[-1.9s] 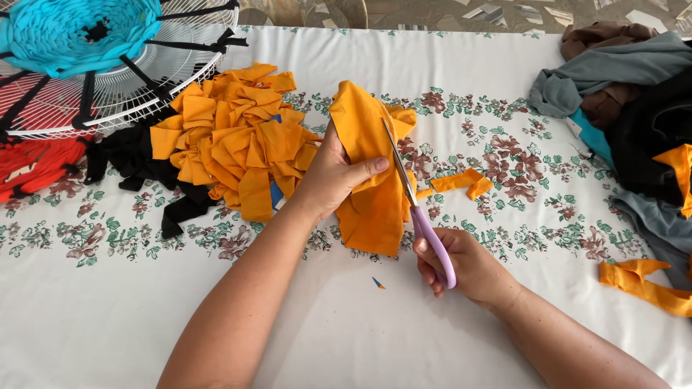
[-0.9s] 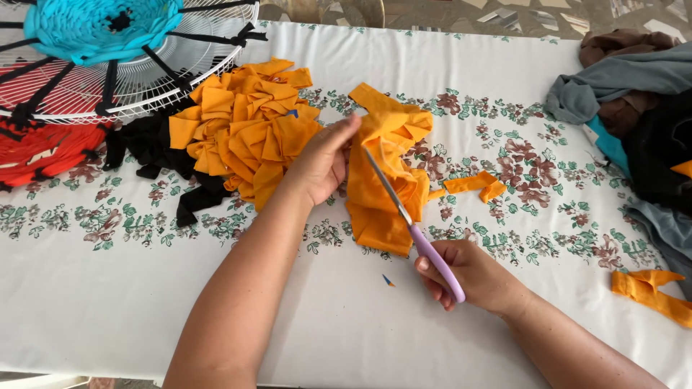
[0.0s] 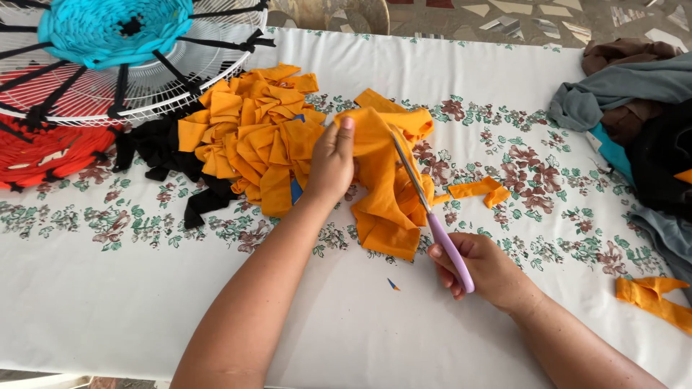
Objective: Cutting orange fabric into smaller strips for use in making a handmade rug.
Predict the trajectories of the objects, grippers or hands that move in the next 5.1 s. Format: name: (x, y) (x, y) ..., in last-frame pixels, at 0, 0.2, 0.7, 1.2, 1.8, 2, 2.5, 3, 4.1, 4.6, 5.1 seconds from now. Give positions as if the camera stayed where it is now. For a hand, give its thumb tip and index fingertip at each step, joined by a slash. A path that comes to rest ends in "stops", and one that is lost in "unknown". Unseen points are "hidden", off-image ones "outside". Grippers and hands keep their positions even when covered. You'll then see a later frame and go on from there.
purple-handled scissors: (429, 213) (434, 211) (438, 208) (439, 209) (437, 207) (434, 210) (408, 241) (410, 236) (428, 211) stops
large orange fabric piece: (386, 173) (388, 173) (392, 174) (395, 176) (393, 176) (392, 176) (388, 168) (393, 157) (382, 164) (374, 151) (380, 154)
left hand: (346, 123)/(362, 127) (356, 131)/(366, 133) (403, 165)/(393, 138) (408, 170)/(398, 141) (408, 168)/(396, 141) (408, 164)/(393, 143) (385, 137)/(372, 127) (404, 84)/(398, 97) (341, 94)/(367, 108) (378, 134)/(368, 101) (386, 155)/(369, 136)
right hand: (430, 248)/(441, 272) (435, 246)/(444, 269) (440, 238)/(438, 264) (441, 237)/(437, 262) (440, 237)/(439, 264) (434, 245)/(443, 270) (415, 278)/(441, 292) (417, 273)/(433, 287) (425, 246)/(442, 268) (428, 248)/(434, 266) (437, 243)/(430, 262)

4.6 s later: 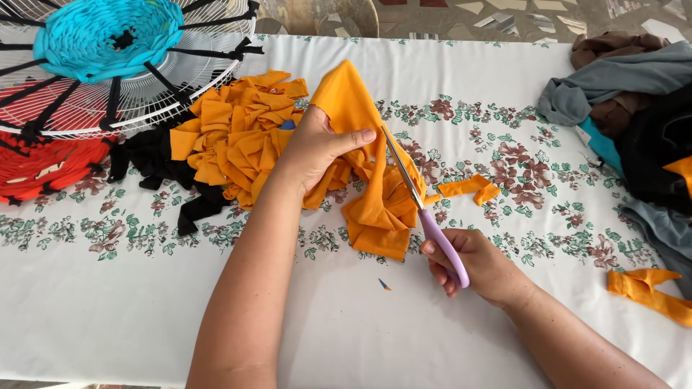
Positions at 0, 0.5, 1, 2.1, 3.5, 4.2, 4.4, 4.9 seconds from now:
purple-handled scissors: (423, 210) (423, 210) (408, 218) (407, 218) (409, 217) (405, 220) (411, 216) (412, 213)
large orange fabric piece: (365, 151) (371, 155) (367, 166) (365, 171) (369, 169) (365, 168) (370, 165) (371, 171)
left hand: (368, 135)/(357, 103) (376, 155)/(360, 137) (371, 178)/(357, 141) (375, 187)/(367, 157) (388, 173)/(373, 155) (376, 156)/(360, 137) (393, 179)/(373, 154) (395, 170)/(378, 142)
right hand: (424, 246)/(430, 264) (431, 240)/(426, 260) (413, 251)/(417, 275) (411, 251)/(416, 273) (412, 244)/(412, 271) (408, 252)/(414, 276) (415, 243)/(412, 270) (413, 246)/(416, 272)

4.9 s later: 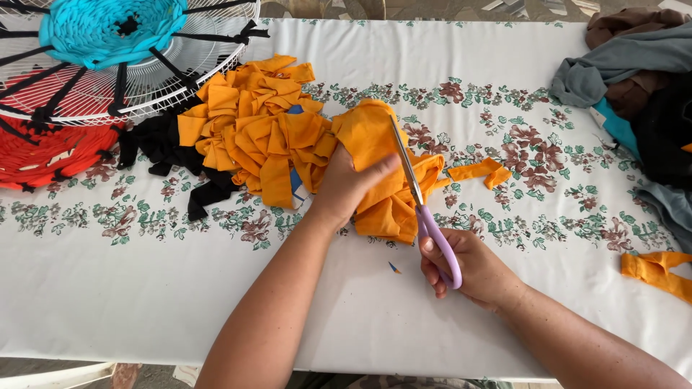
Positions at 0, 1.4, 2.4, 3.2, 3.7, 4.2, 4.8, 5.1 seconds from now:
purple-handled scissors: (421, 205) (419, 206) (414, 215) (417, 214) (423, 204) (416, 217) (420, 222) (421, 225)
large orange fabric piece: (378, 162) (373, 154) (364, 158) (357, 155) (369, 156) (362, 166) (361, 168) (364, 173)
left hand: (404, 161)/(385, 132) (317, 127)/(327, 102) (316, 120)/(359, 122) (320, 131)/(329, 112) (373, 178)/(373, 153) (339, 140)/(352, 129) (328, 142)/(356, 146) (336, 143)/(365, 145)
right hand: (421, 238)/(425, 266) (420, 238)/(421, 265) (420, 242)/(412, 266) (432, 236)/(423, 267) (436, 227)/(423, 257) (428, 240)/(427, 270) (431, 255)/(450, 273) (434, 255)/(447, 272)

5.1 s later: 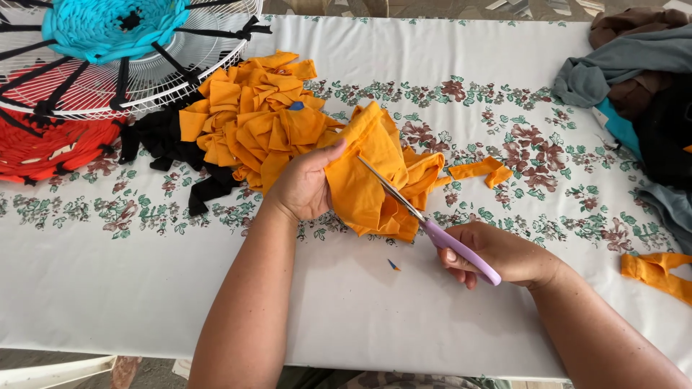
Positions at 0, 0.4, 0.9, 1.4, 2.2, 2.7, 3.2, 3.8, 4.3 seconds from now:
purple-handled scissors: (426, 223) (431, 205) (434, 211) (436, 219) (433, 209) (431, 207) (493, 158) (570, 94) (499, 71)
large orange fabric piece: (369, 170) (373, 173) (373, 173) (374, 177) (376, 174) (383, 177) (395, 183) (466, 138) (404, 171)
orange fabric strip with blue patch: hidden hidden hidden hidden hidden (366, 218) (365, 207) (305, 116) (263, 120)
left hand: (341, 139)/(371, 141) (364, 161)/(368, 159) (348, 142)/(358, 139) (352, 161)/(365, 153) (354, 144)/(354, 138) (366, 162)/(374, 153) (380, 223)/(348, 190) (301, 124)/(298, 116) (377, 158)/(398, 154)
right hand: (438, 252)/(451, 269) (443, 233)/(460, 258) (450, 235)/(459, 260) (460, 242)/(466, 266) (455, 234)/(456, 260) (447, 238)/(457, 263) (439, 204)/(462, 191) (508, 115)/(519, 120) (461, 137)/(462, 135)

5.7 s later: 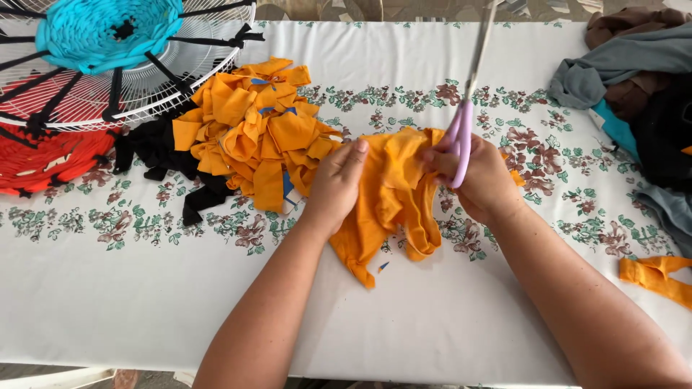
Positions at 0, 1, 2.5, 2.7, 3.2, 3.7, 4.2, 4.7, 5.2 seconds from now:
purple-handled scissors: (468, 103) (527, 86) (459, 111) (491, 99) (488, 103) (501, 83) (473, 99) (506, 82) (491, 99)
large orange fabric piece: (393, 192) (432, 193) (382, 174) (400, 167) (374, 179) (430, 196) (417, 191) (406, 175) (409, 187)
left hand: (360, 147)/(377, 155) (389, 164)/(439, 201) (310, 123)/(329, 125) (348, 127)/(391, 151) (318, 132)/(336, 127) (417, 241)/(403, 272) (395, 150)/(425, 143) (335, 145)/(307, 104) (396, 155)/(391, 164)
right hand: (430, 159)/(442, 152) (475, 142)/(472, 128) (418, 186)/(430, 165) (436, 169)/(453, 157) (488, 161)/(476, 165) (462, 146)/(454, 137) (424, 175)/(443, 163) (453, 150)/(466, 141) (437, 183)/(444, 152)

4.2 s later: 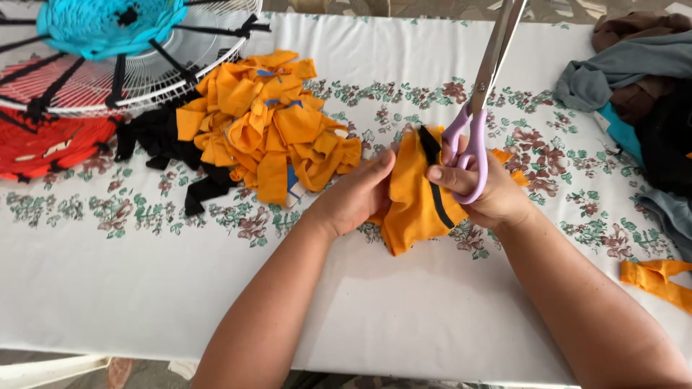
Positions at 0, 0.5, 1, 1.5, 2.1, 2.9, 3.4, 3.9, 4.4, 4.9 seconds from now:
purple-handled scissors: (478, 103) (511, 87) (495, 103) (531, 92) (507, 89) (436, 122) (487, 99) (509, 94) (461, 114) (459, 175)
large orange fabric piece: (419, 192) (409, 176) (412, 188) (432, 182) (396, 156) (388, 155) (424, 182) (425, 170) (392, 166) (394, 159)
left hand: (400, 151)/(429, 145) (338, 144)/(311, 103) (400, 156)/(395, 165) (407, 175)/(421, 185) (340, 129)/(339, 101) (328, 124)/(394, 135) (392, 162)/(408, 162) (377, 135)/(418, 131) (357, 121)/(388, 104) (382, 142)/(366, 93)
right hand: (427, 176)/(446, 165) (456, 153)/(470, 144) (439, 185)/(448, 154) (471, 138)/(468, 130) (461, 152)/(475, 144) (453, 176)/(417, 164) (457, 175)/(441, 157) (470, 139)/(460, 137) (424, 180)/(429, 165) (440, 234)/(434, 226)

